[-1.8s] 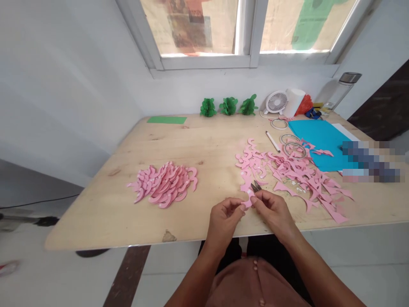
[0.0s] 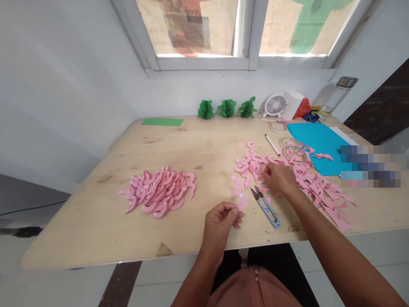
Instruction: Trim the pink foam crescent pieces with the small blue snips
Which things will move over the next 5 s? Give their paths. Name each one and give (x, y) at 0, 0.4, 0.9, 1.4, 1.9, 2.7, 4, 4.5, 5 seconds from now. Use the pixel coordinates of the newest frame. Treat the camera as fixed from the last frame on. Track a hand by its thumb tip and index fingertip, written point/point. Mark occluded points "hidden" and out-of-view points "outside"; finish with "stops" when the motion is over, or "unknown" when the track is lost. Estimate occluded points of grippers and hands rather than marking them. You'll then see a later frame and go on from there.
pink foam crescent piece: (241, 194) (240, 194) (223, 195) (227, 196) (218, 197) (239, 194) stops
pink foam crescent piece: hidden hidden (237, 177) (238, 181) (227, 185) stops
left hand: (240, 209)/(239, 211) (238, 208)/(237, 211) (225, 211)/(224, 213) (228, 213)/(227, 215) (221, 214)/(220, 216) (239, 209)/(238, 211) stops
right hand: (267, 173)/(267, 176) (273, 172)/(270, 168) (240, 181)/(238, 181) (242, 191)/(238, 186) (236, 194)/(231, 188) (265, 192)/(265, 192) (272, 178)/(268, 174) (273, 176)/(274, 180) (330, 171)/(328, 175)

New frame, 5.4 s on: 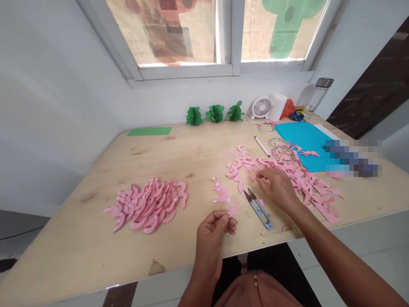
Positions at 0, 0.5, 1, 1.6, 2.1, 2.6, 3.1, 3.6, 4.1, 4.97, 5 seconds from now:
small blue snips: (259, 209) (259, 209) (259, 209) (259, 209) (259, 209) (259, 209) (259, 209) (259, 209) (263, 210) (278, 193) (281, 193)
pink foam crescent piece: (229, 200) (229, 199) (229, 199) (229, 199) (228, 200) (237, 202) (242, 208) (242, 208) (238, 208) (250, 208) (250, 208)
left hand: (231, 215)/(230, 219) (229, 215)/(229, 218) (230, 215)/(229, 217) (230, 215)/(229, 217) (230, 215)/(229, 217) (237, 217)/(238, 218) (241, 224)/(239, 225) (242, 224)/(241, 226) (238, 223)/(237, 225) (233, 220)/(236, 225) (233, 218)/(235, 221)
right hand: (260, 178)/(258, 179) (235, 171)/(240, 173) (243, 168)/(240, 168) (240, 171)/(238, 173) (249, 181)/(250, 186) (239, 216)/(243, 219) (245, 218)/(250, 224) (250, 219)/(252, 225) (261, 217)/(259, 208) (276, 201)/(272, 202) (278, 200)/(274, 201)

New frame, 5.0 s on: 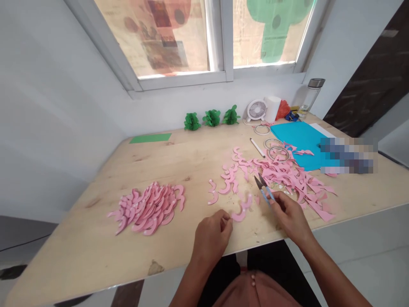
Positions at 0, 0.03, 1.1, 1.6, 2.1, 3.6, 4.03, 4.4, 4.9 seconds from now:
small blue snips: (266, 191) (268, 191) (283, 192) (284, 191) hidden (298, 169) (306, 167) (283, 213) (278, 227)
thin white tape roll: (277, 153) (277, 153) (277, 151) (259, 153) (254, 172) (243, 200) (244, 212) (254, 224) (250, 246)
left hand: (228, 220)/(230, 225) (227, 218)/(230, 221) (273, 153)/(273, 155) (249, 156)/(255, 158) (244, 173)/(252, 170) (235, 209)/(234, 204) (235, 222)/(233, 217) (243, 236)/(241, 231) (231, 244)/(232, 228)
right hand: (269, 200)/(266, 201) (270, 199)/(267, 201) (284, 200)/(281, 196) (285, 198)/(281, 195) unknown

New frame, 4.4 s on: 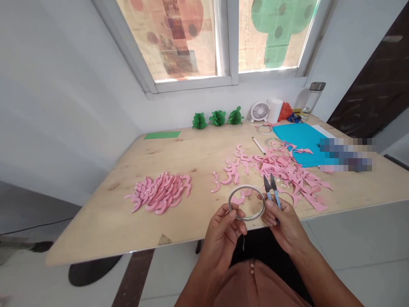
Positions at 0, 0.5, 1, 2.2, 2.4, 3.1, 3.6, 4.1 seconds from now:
small blue snips: (273, 194) (268, 205) (259, 211) (255, 218) stops
thin white tape roll: (247, 202) (243, 217) (239, 223) (238, 225) (238, 226) (237, 228) stops
left hand: (237, 211)/(236, 209) (226, 213)/(228, 203) (242, 215)/(245, 211) (244, 212)/(246, 220) (245, 213)/(245, 222) (244, 213)/(244, 224) (243, 215)/(244, 224) (241, 218)/(243, 225)
right hand: (264, 201)/(261, 201) (256, 216)/(254, 217) (250, 220)/(249, 225) (260, 222)/(252, 226) (259, 222)/(251, 232) (256, 225)/(249, 232) (255, 228)/(248, 228) (254, 227)/(249, 227)

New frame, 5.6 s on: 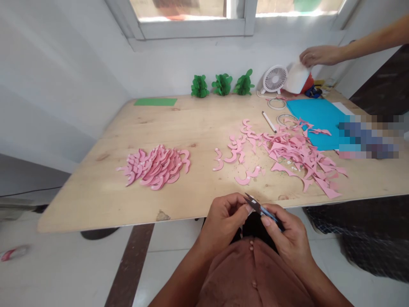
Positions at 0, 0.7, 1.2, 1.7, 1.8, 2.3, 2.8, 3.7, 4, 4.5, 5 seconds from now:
small blue snips: (263, 211) (270, 202) (266, 204) (269, 205) (270, 205) (265, 205) (262, 210) stops
thin white tape roll: (246, 213) (251, 209) (251, 209) (251, 210) (253, 214) (244, 205) stops
left hand: (256, 205)/(256, 215) (257, 207)/(263, 212) (257, 213)/(260, 229) (257, 213)/(256, 207) (257, 212)/(255, 217) (242, 201)/(240, 206) (246, 202)/(244, 205) (247, 202)/(244, 207) (245, 200)/(242, 205) stops
right hand: (263, 218)/(256, 214) (260, 205)/(258, 206) (256, 207)/(255, 213) (259, 209)/(259, 216) (259, 207)/(261, 211) (264, 213)/(259, 210) (261, 217)/(256, 217) (261, 215)/(256, 216) (261, 217)/(258, 213) (261, 219)/(257, 216) (262, 218)/(258, 218)

